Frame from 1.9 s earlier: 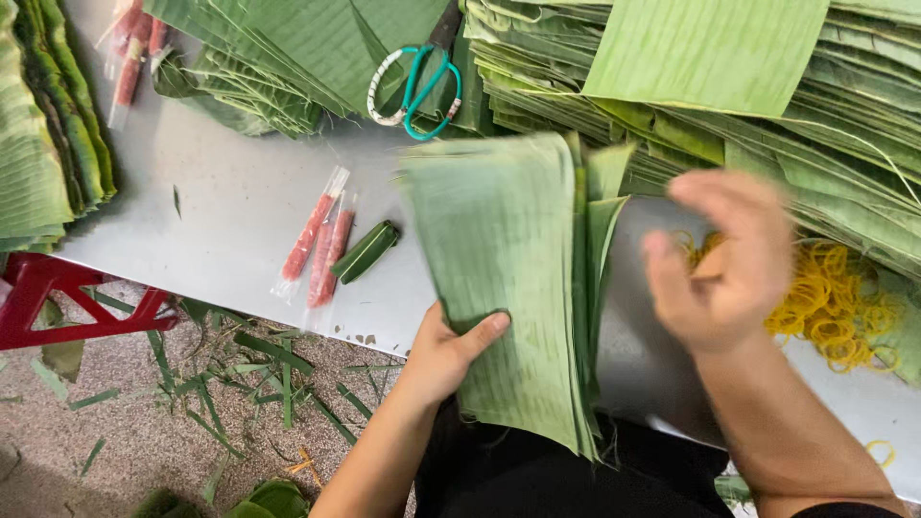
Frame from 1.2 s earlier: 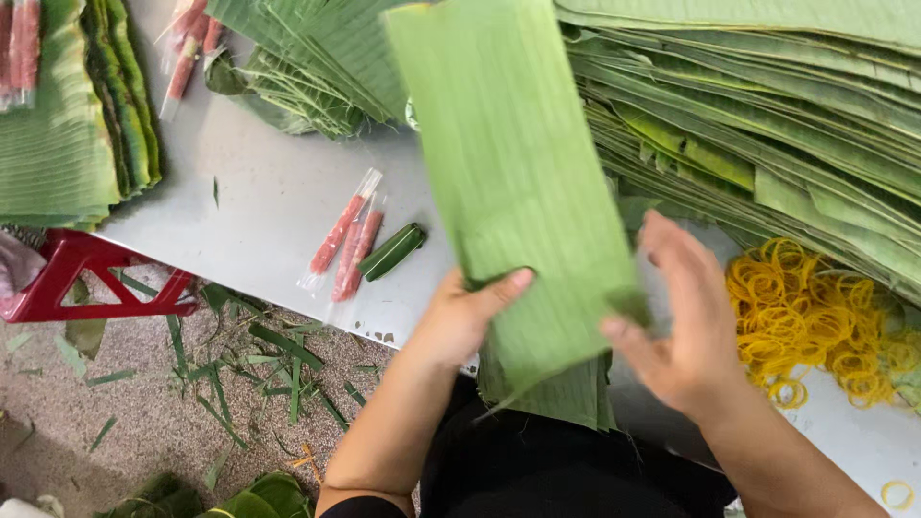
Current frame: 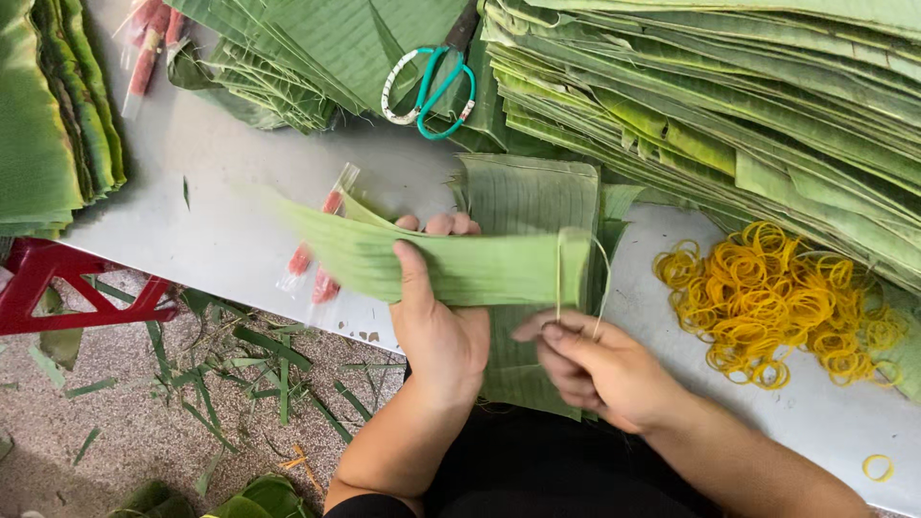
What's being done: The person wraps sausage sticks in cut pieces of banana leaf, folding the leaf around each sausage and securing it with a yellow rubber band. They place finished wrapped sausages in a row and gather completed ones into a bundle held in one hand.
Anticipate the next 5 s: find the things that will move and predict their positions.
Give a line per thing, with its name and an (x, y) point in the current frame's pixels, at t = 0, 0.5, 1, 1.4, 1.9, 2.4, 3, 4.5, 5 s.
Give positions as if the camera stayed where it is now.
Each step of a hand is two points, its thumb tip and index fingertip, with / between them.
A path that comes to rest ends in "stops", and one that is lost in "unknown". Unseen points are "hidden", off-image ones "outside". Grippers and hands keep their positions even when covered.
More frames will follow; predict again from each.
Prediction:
bright green banana leaf piece: (439, 266) (131, 467) (518, 370) (542, 394) (612, 273) (536, 272) (532, 276) (525, 267) (529, 264)
plastic-sleeved pink sausage: (330, 283) (330, 283) (330, 283) (330, 283) (330, 283) (330, 283) (361, 252) hidden hidden
left hand: (400, 254)/(419, 233) (21, 451)/outside (498, 298)/(537, 295) (560, 354)/(564, 344) (526, 388)/(523, 336) (434, 328)/(429, 303) (382, 274)/(360, 262) (525, 325)/(522, 308) (524, 312)/(521, 290)
right hand: (563, 323)/(552, 326) (491, 345)/(464, 316) (563, 305)/(545, 282) (565, 340)/(579, 314) (651, 269)/(639, 246) (551, 351)/(519, 323) (531, 379)/(520, 324) (557, 339)/(550, 310) (560, 321)/(551, 297)

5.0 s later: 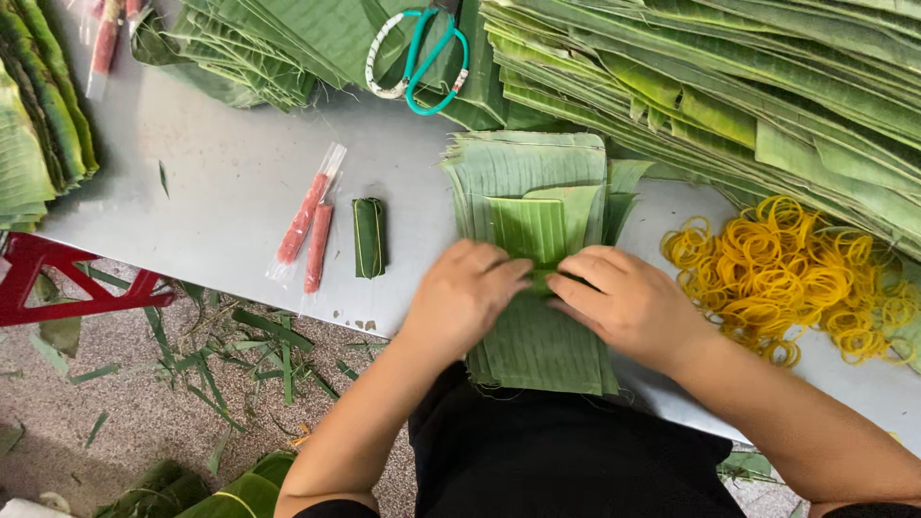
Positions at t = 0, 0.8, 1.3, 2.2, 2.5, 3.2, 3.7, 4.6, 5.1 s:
bright green banana leaf piece: (530, 245) (527, 263) (538, 275) hidden hidden hidden hidden hidden hidden
banana leaf wrapper roll: hidden (530, 198) (544, 292) (534, 273) (530, 239) (525, 212) (551, 292) (558, 319) (560, 340)
left hand: (525, 293)/(522, 271) (539, 395)/(540, 375) (531, 302)/(518, 293) (519, 285)/(516, 263) (521, 255)/(517, 226) (520, 246)/(511, 187) (553, 312)/(561, 272) (558, 379)/(542, 266) (550, 362)/(571, 301)
right hand: (562, 302)/(553, 277) (559, 310)/(540, 272) (566, 313)/(565, 287) (547, 299)/(538, 266) (546, 261)/(540, 228) (543, 246)/(539, 200) (577, 287)/(553, 247) (571, 389)/(554, 293) (563, 370)/(552, 351)

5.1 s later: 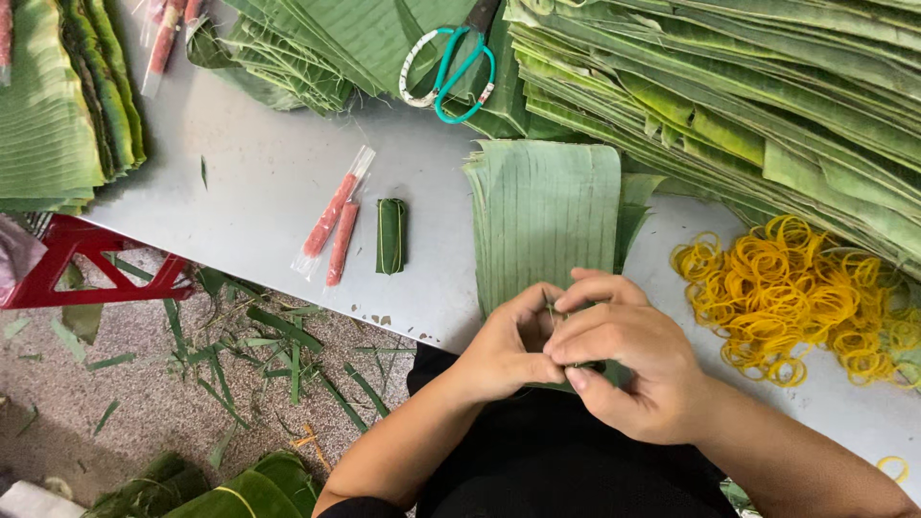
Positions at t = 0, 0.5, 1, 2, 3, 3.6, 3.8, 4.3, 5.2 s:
banana leaf wrapper roll: (568, 345) (568, 334) (588, 346) (578, 348) (479, 273) (543, 329) (551, 299) (537, 388) (417, 237)
yellow rubber band: hidden hidden hidden (683, 262) (516, 319) (591, 356) (545, 300) (548, 388) (418, 233)
left hand: (557, 367)/(580, 312) (567, 387)/(564, 287) (562, 357)/(591, 324) (574, 412)/(564, 288) (477, 306)/(508, 237) (576, 378)/(517, 272) (572, 360)/(528, 253) (508, 436)/(547, 318) (497, 293)/(498, 241)
right hand: (570, 374)/(561, 354) (573, 386)/(566, 335) (606, 348)/(591, 331) (687, 273)/(690, 266) (555, 388)/(571, 368) (580, 364)/(538, 326) (576, 352)/(553, 307) (587, 339)/(569, 341) (756, 25)/(752, 17)

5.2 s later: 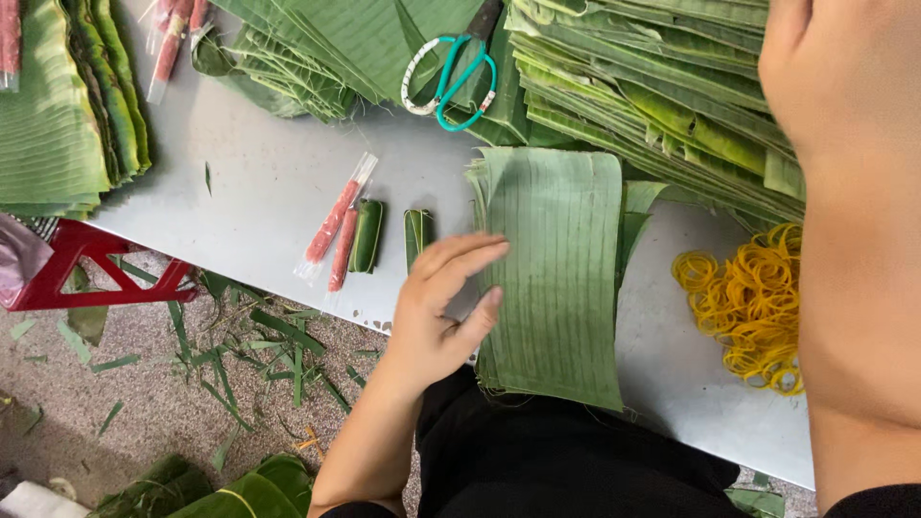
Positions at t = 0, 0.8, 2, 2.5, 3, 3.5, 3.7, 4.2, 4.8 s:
large banana leaf sheet: hidden (687, 128) (737, 62) (880, 42) (793, 57) (711, 72) stops
pale green banana leaf strip: hidden (514, 154) (221, 226) (400, 222) (481, 229) (562, 353) (573, 375) (555, 396) (537, 273)
left hand: (498, 299)/(498, 247) (537, 159)/(564, 155) (265, 257)/(266, 231) (420, 251)/(434, 230) (494, 273)/(482, 236) (548, 379)/(533, 349) (556, 398)/(529, 374) (581, 378)/(543, 323) (415, 281)/(397, 259)
right hand: (757, 32)/(753, 25) (760, 179)/(711, 153) (683, 124)/(632, 86) (730, 40)/outside unknown

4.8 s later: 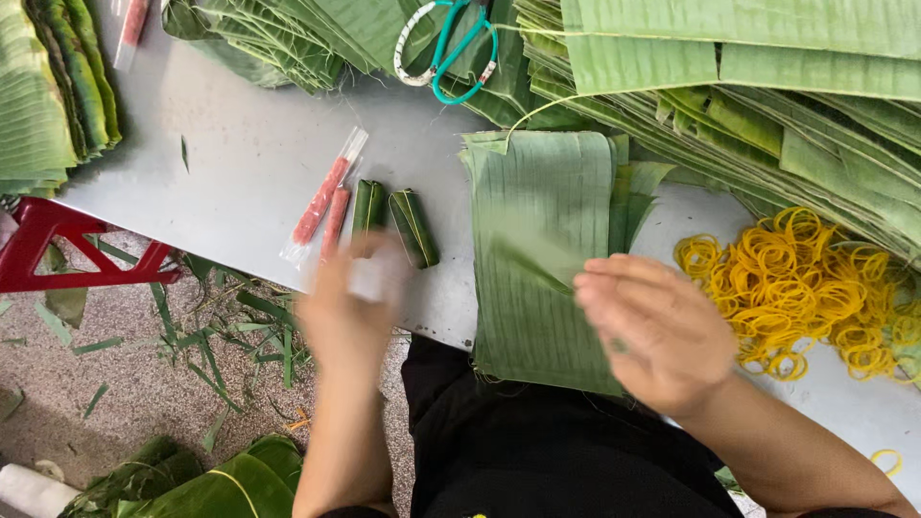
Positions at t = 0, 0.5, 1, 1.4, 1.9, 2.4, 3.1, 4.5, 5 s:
plastic-sleeved pink sausage: (335, 220) (323, 239) (362, 224) (423, 316) (537, 309) (542, 314) hidden hidden hidden
plastic-sleeved pink sausage: (321, 200) (335, 201) (341, 192) (331, 206) stops
banana leaf wrapper roll: hidden hidden hidden hidden hidden hidden hidden (545, 314) (544, 291)
left hand: (409, 264)/(390, 241) (332, 224)/(320, 224) (366, 237)/(355, 226) (441, 321)/(443, 299) (498, 315)/(500, 304) (513, 326)/(500, 326) (521, 323)/(519, 296) (534, 329)/(529, 306) (528, 307)/(529, 277)
right hand: (577, 315)/(563, 285) (518, 363)/(509, 315) (527, 343)/(519, 312) (541, 330)/(522, 293) (579, 329)/(565, 314) (572, 326)/(589, 321) (562, 324)/(551, 291) (560, 334)/(551, 297) (559, 313)/(554, 283)

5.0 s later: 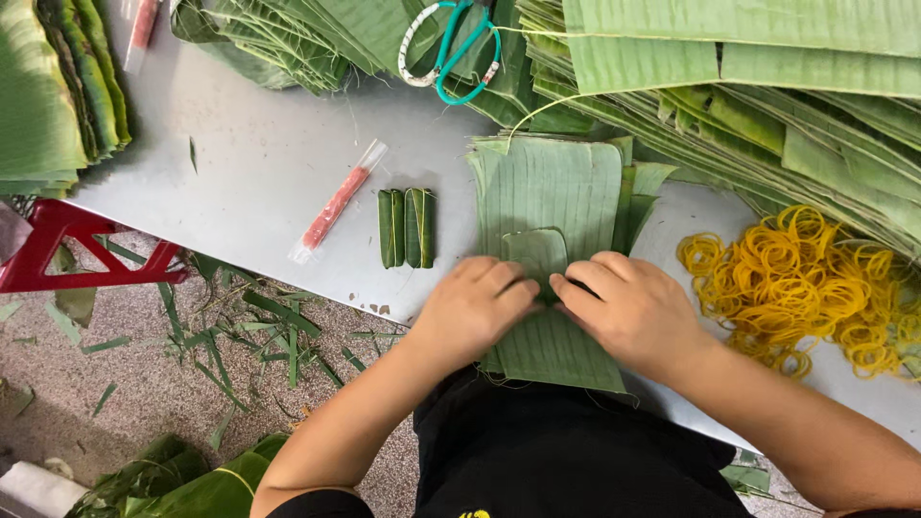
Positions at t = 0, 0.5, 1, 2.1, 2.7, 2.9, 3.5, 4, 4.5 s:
banana leaf wrapper roll: (547, 291) (544, 237) (540, 198) (567, 291) (558, 330) (564, 348) (563, 390) (557, 363) (570, 328)
left hand: (530, 307)/(532, 276) (533, 252)/(531, 233) (540, 223)/(532, 165) (572, 335)/(559, 233) (551, 374)/(562, 266) (534, 393)/(563, 279) (546, 396)/(587, 292) (537, 374)/(601, 353) (569, 401)/(568, 277)
right hand: (562, 312)/(557, 283) (560, 270)/(551, 237) (564, 226)/(555, 185) (566, 362)/(558, 290) (564, 373)/(548, 295) (562, 386)/(536, 327) (560, 410)/(544, 380) (554, 398)/(562, 392) (592, 370)/(590, 310)

